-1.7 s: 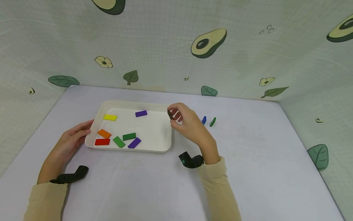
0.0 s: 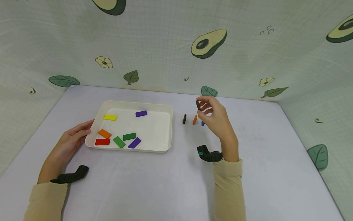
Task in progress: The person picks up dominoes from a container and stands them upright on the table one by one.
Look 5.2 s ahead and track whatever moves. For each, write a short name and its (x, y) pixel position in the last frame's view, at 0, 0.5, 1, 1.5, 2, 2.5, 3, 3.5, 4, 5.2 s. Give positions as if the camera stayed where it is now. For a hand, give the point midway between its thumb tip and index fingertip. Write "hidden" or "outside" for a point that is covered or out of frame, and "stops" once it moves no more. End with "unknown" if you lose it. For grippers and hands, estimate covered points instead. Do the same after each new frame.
brown domino: (199, 106) (205, 105) (213, 104) (220, 106) (223, 109) (226, 111) (224, 116) (221, 121) stops
right hand: (200, 106) (206, 104) (215, 105) (222, 106) (225, 108) (227, 111) (226, 116) (224, 120) (225, 120) (225, 123)

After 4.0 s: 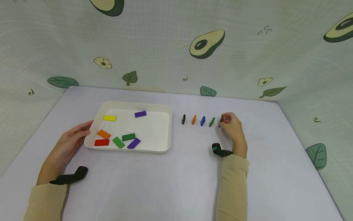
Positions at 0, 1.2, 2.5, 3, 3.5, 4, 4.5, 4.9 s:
right hand: (224, 120) (224, 123) (223, 123) (224, 121) (226, 111) (217, 104) (205, 106) (194, 108)

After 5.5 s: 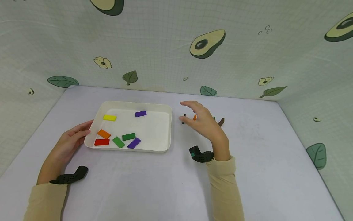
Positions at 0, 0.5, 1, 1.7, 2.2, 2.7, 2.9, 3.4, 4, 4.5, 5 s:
right hand: (181, 111) (172, 115) (165, 119) (159, 124) (155, 128) (152, 133) (151, 134) (151, 138) (149, 140) (143, 143) (138, 142)

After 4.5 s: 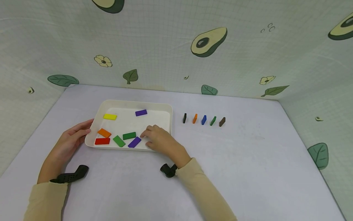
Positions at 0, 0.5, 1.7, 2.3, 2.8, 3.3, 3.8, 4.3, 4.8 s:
purple domino: (135, 142) (135, 142) (134, 144) (135, 144) (136, 144) (137, 142) (139, 141) (140, 141) (143, 139)
right hand: (144, 142) (138, 141) (138, 147) (140, 147) (140, 147) (141, 143) (143, 142) (144, 142) (145, 140)

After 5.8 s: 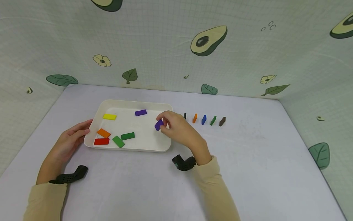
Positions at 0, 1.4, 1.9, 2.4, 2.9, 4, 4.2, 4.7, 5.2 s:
purple domino: (159, 125) (202, 109) (214, 108) (227, 110) (235, 114) (234, 122) stops
right hand: (160, 125) (205, 108) (218, 106) (231, 108) (240, 110) (238, 118) stops

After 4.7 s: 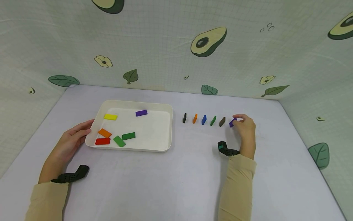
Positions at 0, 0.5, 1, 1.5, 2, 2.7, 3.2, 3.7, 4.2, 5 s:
right hand: (238, 119) (238, 120) (238, 120) (238, 119) (236, 110) (204, 106) (182, 111) (162, 118) (149, 125) (131, 130)

